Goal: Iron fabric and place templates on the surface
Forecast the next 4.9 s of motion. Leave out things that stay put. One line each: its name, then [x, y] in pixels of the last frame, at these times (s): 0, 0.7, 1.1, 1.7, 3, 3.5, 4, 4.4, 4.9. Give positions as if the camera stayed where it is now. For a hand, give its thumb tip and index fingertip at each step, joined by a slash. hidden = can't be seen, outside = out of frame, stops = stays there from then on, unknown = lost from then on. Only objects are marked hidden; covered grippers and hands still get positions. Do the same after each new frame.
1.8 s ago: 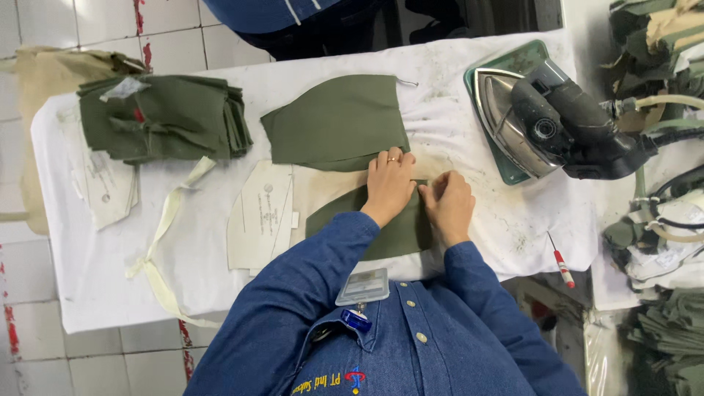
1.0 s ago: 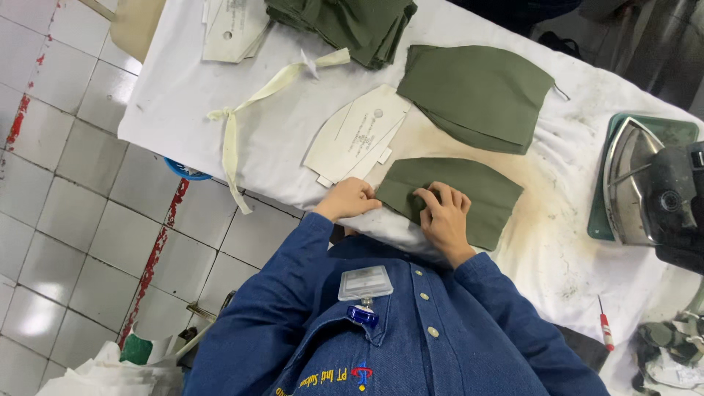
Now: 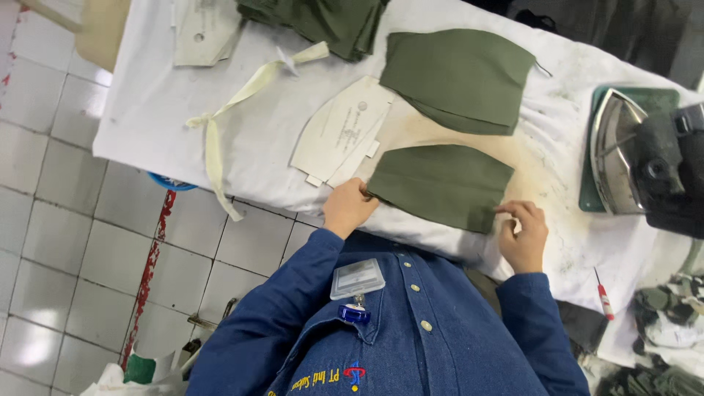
curved cardboard template: [343, 132] [343, 132] [343, 132] [343, 132] [343, 132] [343, 132] [346, 135] [334, 138] [448, 189]
left hand: [376, 199]/[365, 197] [373, 194]/[365, 188] [373, 186]/[367, 186] [384, 187]/[377, 166] [378, 189]/[377, 169] [343, 158]/[333, 141] [325, 144]/[309, 130] [332, 166]/[328, 149] [399, 196]/[403, 168]
right hand: [512, 224]/[496, 210] [489, 234]/[483, 220] [486, 230]/[483, 215] [492, 241]/[495, 231] [476, 236]/[480, 231] [486, 225]/[483, 211] [366, 198]/[366, 158] [395, 170]/[381, 158] [472, 202]/[521, 188]

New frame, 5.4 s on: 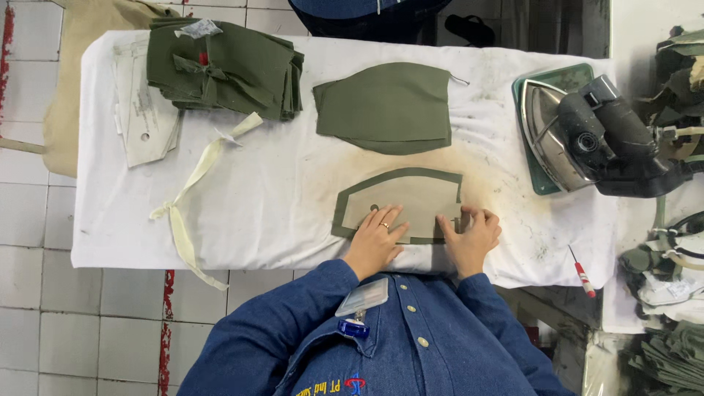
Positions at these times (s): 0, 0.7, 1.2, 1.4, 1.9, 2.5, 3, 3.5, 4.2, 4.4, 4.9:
red-handled awl: [582, 275] [582, 275] [577, 269] [575, 267] [526, 242] [469, 213] stops
right hand: [438, 218]/[465, 212] [441, 219]/[464, 209] [563, 248]/[576, 236] [571, 266]/[565, 263] [561, 257]/[551, 258] [446, 219]/[459, 210] [449, 220]/[460, 208] [449, 221]/[461, 208] [445, 222]/[459, 210] stops

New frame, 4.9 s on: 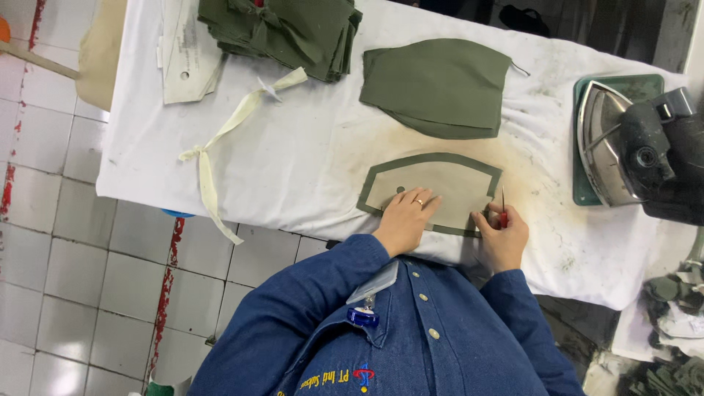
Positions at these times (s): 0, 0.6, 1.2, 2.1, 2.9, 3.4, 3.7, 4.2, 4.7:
red-handled awl: [504, 215] [505, 231] [509, 232] [516, 234] [542, 253] [375, 217] [379, 217] hidden hidden
left hand: [420, 225]/[440, 200] [456, 216]/[457, 193] [458, 211]/[475, 183] [466, 220]/[477, 184] [462, 219]/[467, 183] [444, 216]/[455, 189] [447, 208]/[446, 186] [434, 208]/[446, 189] [441, 216]/[450, 192]
right hand: [471, 215]/[487, 207] [491, 243]/[490, 231] [476, 216]/[473, 221] [496, 258]/[490, 239] [521, 254]/[517, 255] [394, 217]/[397, 219] [385, 223]/[388, 229] [384, 210]/[388, 223] [508, 244]/[494, 225]

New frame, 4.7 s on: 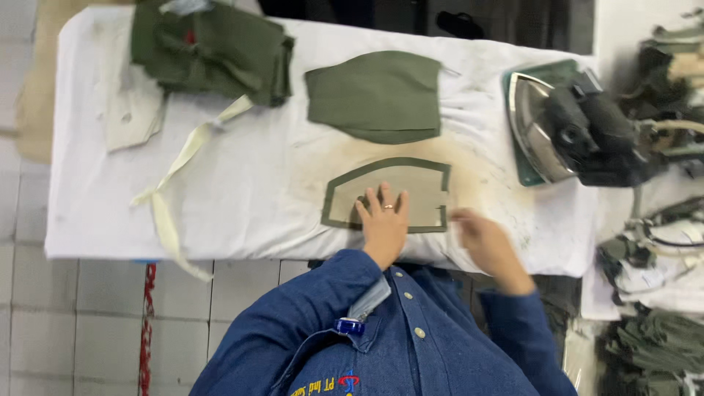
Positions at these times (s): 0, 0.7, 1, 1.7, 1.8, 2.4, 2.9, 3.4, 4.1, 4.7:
black and steel steam iron: [576, 133] [576, 133] [576, 133] [576, 133] [576, 133] [571, 128] [477, 193] [469, 180] [446, 172] [435, 173]
thin stack of green fabric panels: [375, 97] [375, 97] [376, 99] [384, 85] stops
left hand: [400, 217]/[404, 193] [393, 213]/[404, 195] [395, 210]/[404, 196] [396, 203]/[401, 195] [399, 195]/[401, 191] [411, 186]/[420, 171] [405, 188]/[414, 178] [400, 176]/[404, 168] [383, 175]/[385, 173] [336, 201]/[344, 192]
right hand: [464, 234]/[449, 218] [540, 232]/[564, 218] [424, 130]/[445, 117] [430, 154]/[437, 136] [424, 180]/[425, 163] [577, 108]/[608, 100] [486, 192]/[505, 179] [469, 169]/[489, 157] [423, 148]/[462, 150] [429, 171]/[443, 147]

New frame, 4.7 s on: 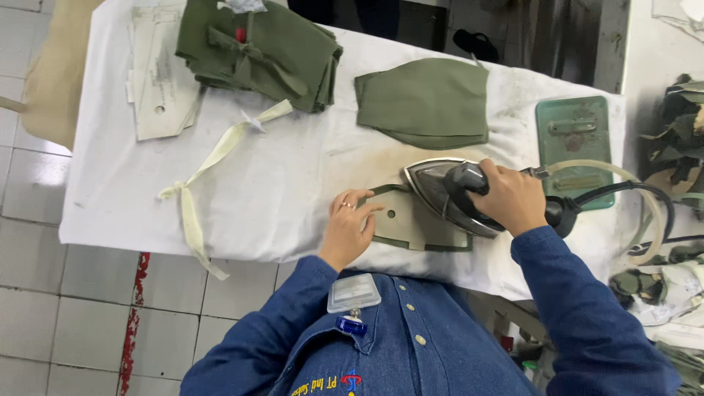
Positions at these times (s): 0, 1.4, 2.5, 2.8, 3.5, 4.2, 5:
single green fabric panel: [410, 218] [410, 218] [415, 223] [409, 222] [419, 223] [422, 231] [417, 239]
black and steel steam iron: [471, 198] [487, 209] [462, 198] [456, 197] [432, 196] [433, 197] [406, 209]
left hand: [373, 217]/[382, 209] [418, 245]/[410, 243] [406, 209]/[414, 199] [390, 199]/[387, 185] [360, 201]/[363, 196] [368, 204]/[364, 203] [353, 260]/[359, 250]
right hand: [469, 196]/[486, 174] [488, 204]/[506, 190] [469, 185]/[481, 169] [457, 189]/[469, 168] [429, 194]/[435, 174] [426, 194]/[433, 173] [383, 241]/[404, 213]

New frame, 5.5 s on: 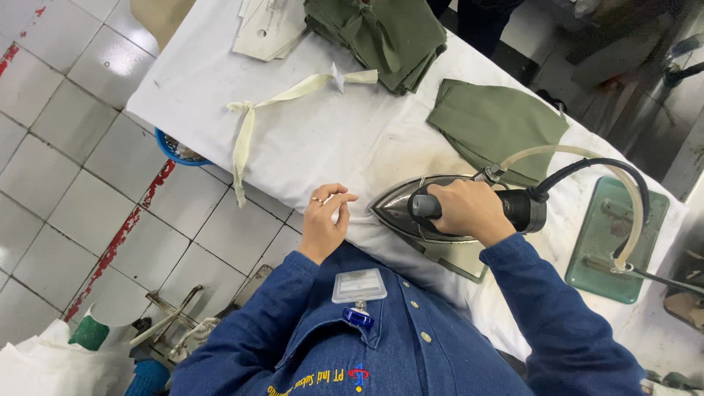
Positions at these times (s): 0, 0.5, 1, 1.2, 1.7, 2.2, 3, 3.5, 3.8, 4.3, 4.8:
black and steel steam iron: [442, 209] [440, 208] [438, 208] [438, 208] [438, 209] [438, 207] [440, 208] [445, 209] [454, 228] [603, 278] [633, 258]
left hand: [342, 204]/[355, 201] [342, 209]/[354, 205] [343, 211]/[356, 207] [343, 212]/[355, 209] [343, 212]/[356, 209] [349, 208]/[361, 206] [345, 198]/[357, 194] [341, 199]/[354, 195] [347, 202]/[358, 196] [381, 199]/[392, 194] [403, 221]/[392, 190]
right hand: [437, 216]/[435, 200] [437, 217]/[436, 196] [438, 217]/[438, 197] [436, 218]/[437, 197] [433, 221]/[438, 198] [414, 223]/[434, 200] [436, 222]/[436, 206] [441, 209]/[448, 193] [448, 224]/[457, 209] [623, 270]/[638, 275] [630, 242]/[687, 231]

